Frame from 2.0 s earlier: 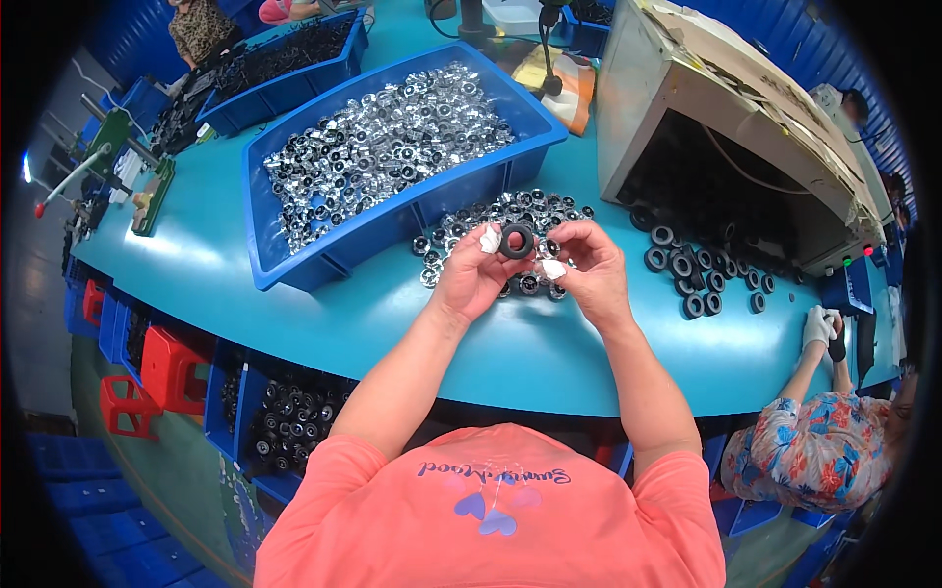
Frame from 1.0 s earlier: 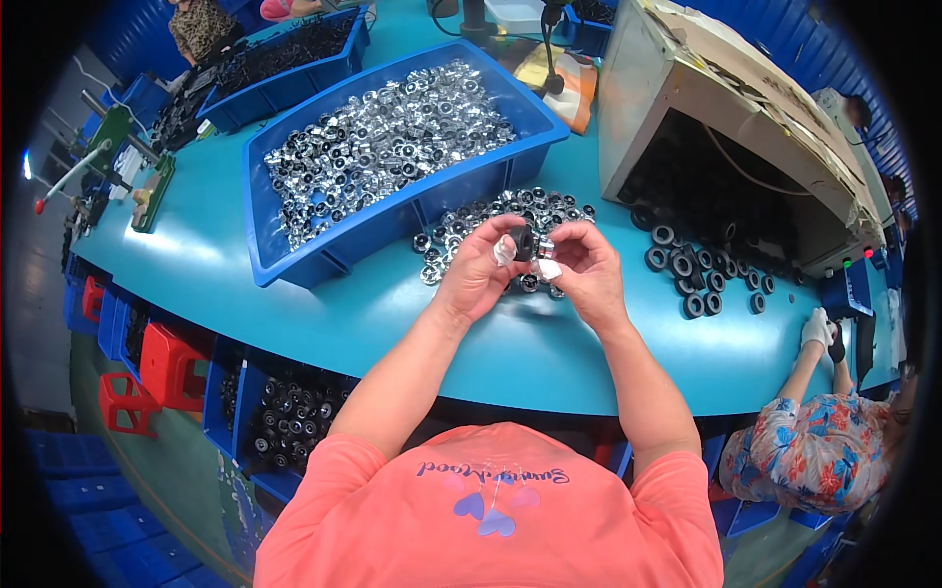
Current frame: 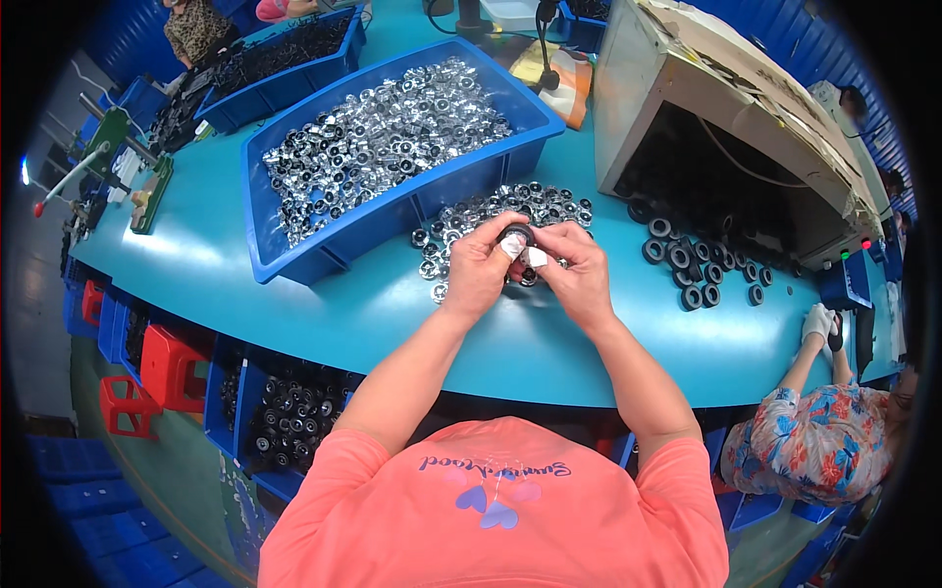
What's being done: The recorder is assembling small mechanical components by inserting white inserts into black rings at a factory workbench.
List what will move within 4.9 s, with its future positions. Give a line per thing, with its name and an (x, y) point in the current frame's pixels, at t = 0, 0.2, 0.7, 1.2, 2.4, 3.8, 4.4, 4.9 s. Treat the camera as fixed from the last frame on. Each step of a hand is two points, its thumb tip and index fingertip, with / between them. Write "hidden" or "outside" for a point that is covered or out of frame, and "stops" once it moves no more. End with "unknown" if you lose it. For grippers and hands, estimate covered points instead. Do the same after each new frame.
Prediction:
left hand: (519, 239)/(525, 220) (523, 240)/(530, 220) (514, 235)/(523, 220) (534, 248)/(536, 213) (540, 259)/(532, 218) (540, 265)/(535, 225) (538, 246)/(538, 237) (501, 220)/(528, 262)
right hand: (532, 257)/(529, 233) (534, 256)/(533, 229) (530, 261)/(527, 234) (549, 246)/(537, 229) (555, 241)/(537, 224) (549, 243)/(527, 224) (547, 248)/(538, 227) (531, 259)/(527, 247)

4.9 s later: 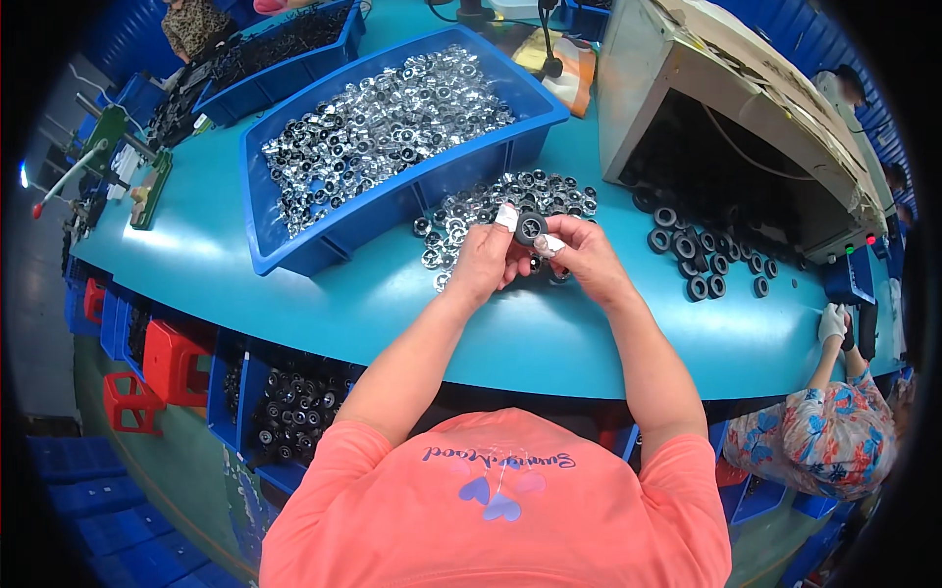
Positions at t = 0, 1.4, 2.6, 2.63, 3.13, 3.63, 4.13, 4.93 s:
black rubber ring: (665, 216) (621, 224) (518, 237) (518, 236) (517, 232) (515, 232) (514, 231) (498, 210)
left hand: (506, 207)/(534, 250) (531, 300)/(542, 258) (506, 217)/(519, 224) stops
right hand: (537, 248)/(532, 235) (600, 239)/(609, 220) (588, 215)/(592, 206) (588, 215)/(592, 207) (589, 213)/(593, 202) (591, 210)/(596, 194) (598, 207)/(598, 191) (566, 220)/(554, 187)

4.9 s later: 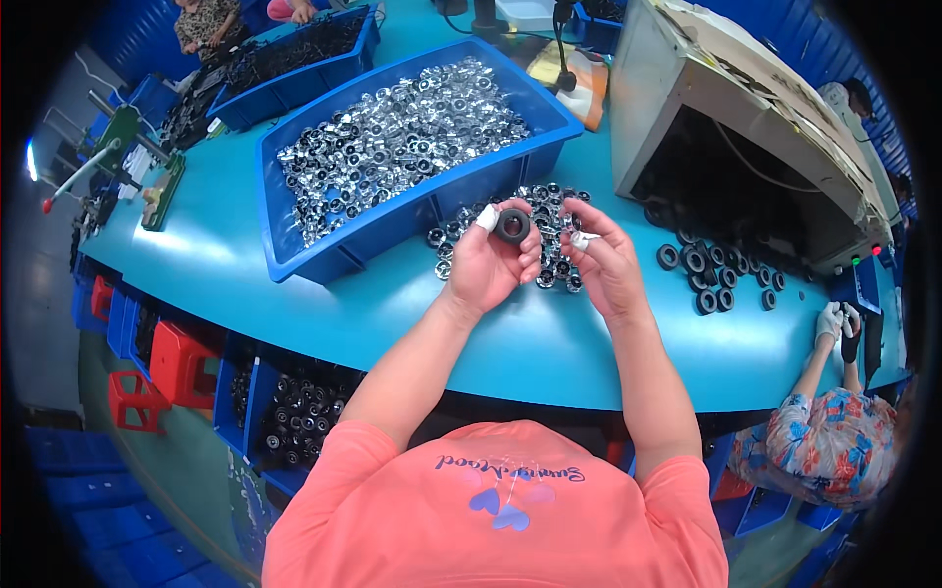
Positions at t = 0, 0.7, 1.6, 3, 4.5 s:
black rubber ring: (512, 225) (515, 227) (536, 231) stops
chrome hub insert: (570, 223) (562, 231) (563, 228) (553, 232) (540, 237)
left hand: (487, 205)/(529, 208) (484, 204)/(535, 213) (543, 252)/(540, 213) (546, 254)/(550, 206) (542, 238)/(549, 216)
right hand: (578, 234)/(567, 202) (566, 249)/(557, 214) (567, 250)/(558, 214) (556, 249)/(561, 226) (553, 245)/(549, 223)

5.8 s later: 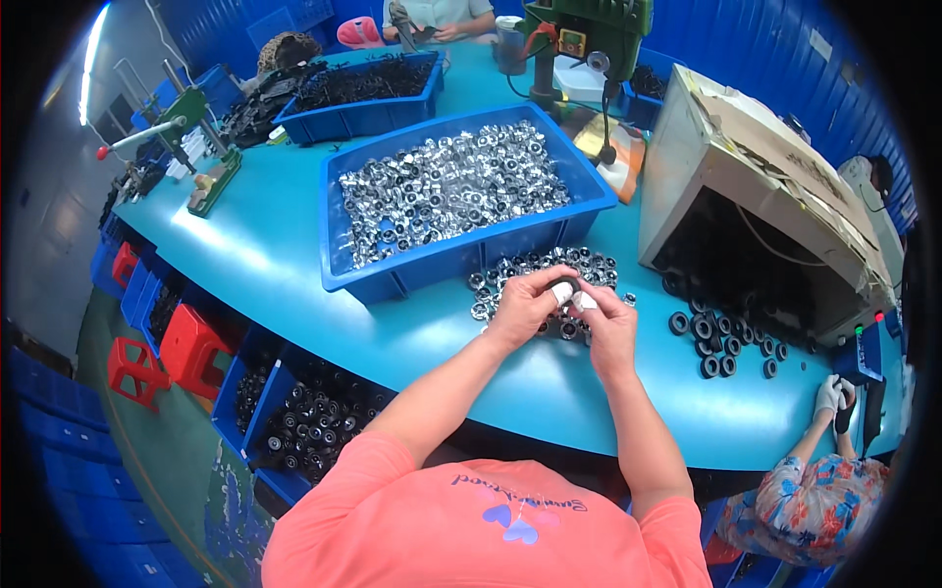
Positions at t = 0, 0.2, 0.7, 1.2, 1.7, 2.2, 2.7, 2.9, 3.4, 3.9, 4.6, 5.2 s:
black rubber ring: (679, 322) (679, 322) (679, 322) (680, 324) (681, 326) (590, 334) (568, 293) (554, 286) (548, 286) (548, 289) (551, 289) (544, 284)
chrome hub insert: (630, 298) (630, 298) (630, 298) (630, 298) (630, 298) (630, 298) (630, 298) (630, 298) (630, 306) (619, 293) (563, 290) (545, 287)
left hand: (566, 290)/(574, 276) (569, 292)/(575, 271) (574, 314)/(583, 277) (582, 320)/(569, 283) (323, 410)/(308, 383) (525, 359)/(524, 308) (578, 308)/(577, 275) (541, 275)/(567, 271) (529, 273)/(562, 272) (529, 276)/(561, 273) (539, 287)/(560, 272) (547, 287)/(556, 272)
right hand: (580, 311)/(575, 285) (582, 306)/(577, 282) (581, 304)/(582, 283) (641, 311)/(637, 293) (674, 336)/(689, 315) (586, 351)/(597, 307) (574, 314)/(582, 268) (632, 296)/(630, 267) (626, 316)/(626, 298) (612, 308)/(616, 284) (561, 307)/(569, 281) (567, 306)/(569, 279)

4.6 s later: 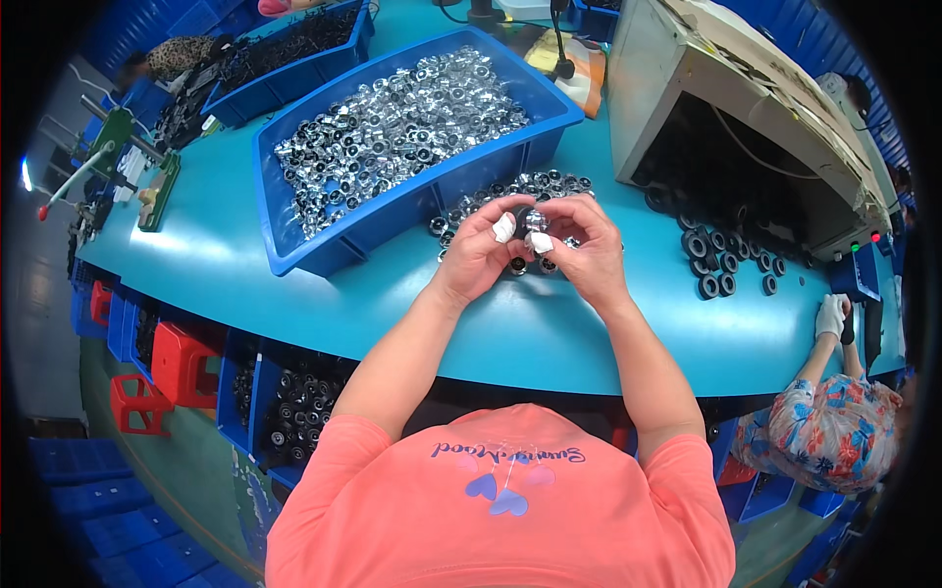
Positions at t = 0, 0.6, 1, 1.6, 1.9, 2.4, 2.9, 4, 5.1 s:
chrome hub insert: (536, 220) (515, 220) (521, 226) (518, 225) (520, 221) (523, 215) hidden hidden (536, 232)
left hand: (508, 222)/(530, 200) (517, 220)/(524, 201) (524, 227)/(531, 209) (519, 224)/(527, 209) (523, 221)/(532, 198) (528, 233)/(530, 195) (530, 246)/(527, 198) (525, 249)/(536, 215) (538, 253)/(543, 212)
right hand: (536, 240)/(541, 210) (543, 238)/(541, 207) (538, 244)/(534, 215) (535, 247)/(533, 221) (546, 236)/(539, 210) (543, 230)/(534, 208) (523, 236)/(523, 220) (525, 239)/(526, 223) (545, 238)/(536, 219)

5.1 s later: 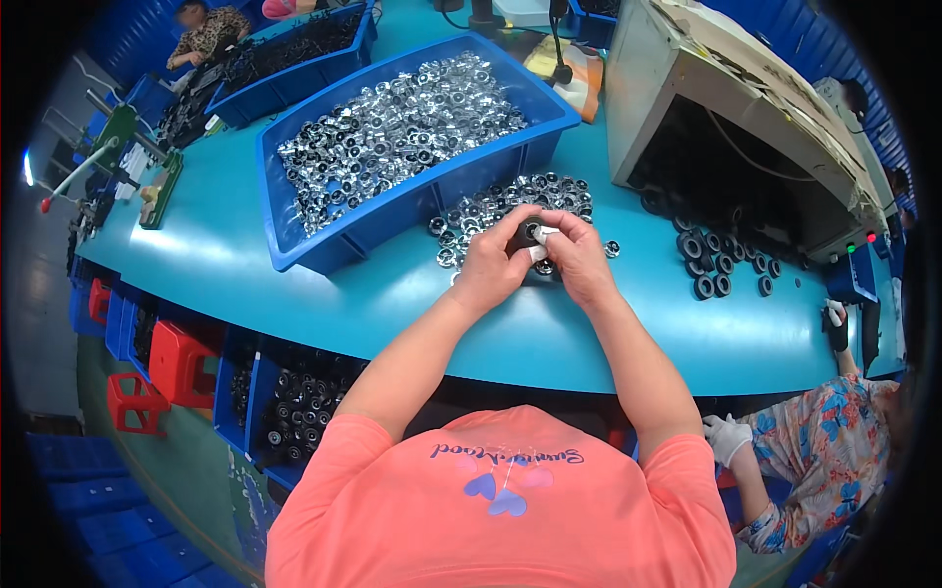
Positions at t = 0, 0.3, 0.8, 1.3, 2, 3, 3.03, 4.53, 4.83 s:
black rubber ring: (531, 232) (533, 234) (514, 226) (331, 345) (324, 379) hidden hidden hidden hidden
chrome hub insert: (533, 232) (526, 230) (514, 226) (331, 345) (326, 377) hidden hidden hidden hidden
black rubber ring: hidden hidden hidden hidden (712, 277) (549, 278) (560, 267) (502, 215) (505, 216)
chrome hub insert: (611, 248) (611, 248) (611, 248) (611, 248) (611, 248) (611, 248) (611, 248) (546, 199) (544, 208)
left hand: (535, 252)/(540, 212) (533, 249)/(540, 210) (537, 249)/(521, 209) (354, 345)/(338, 318) (344, 388)/(321, 362) (535, 272)/(552, 246) (539, 263)/(557, 239) (468, 193)/(518, 201) (470, 193)/(521, 202)
right hand: (542, 238)/(533, 220) (541, 237)/(535, 219) (663, 238)/(655, 215) (731, 318)/(737, 303) (705, 279)/(717, 264) (559, 305)/(563, 257) (561, 297)/(565, 250) (546, 218)/(539, 186) (542, 229)/(538, 194)

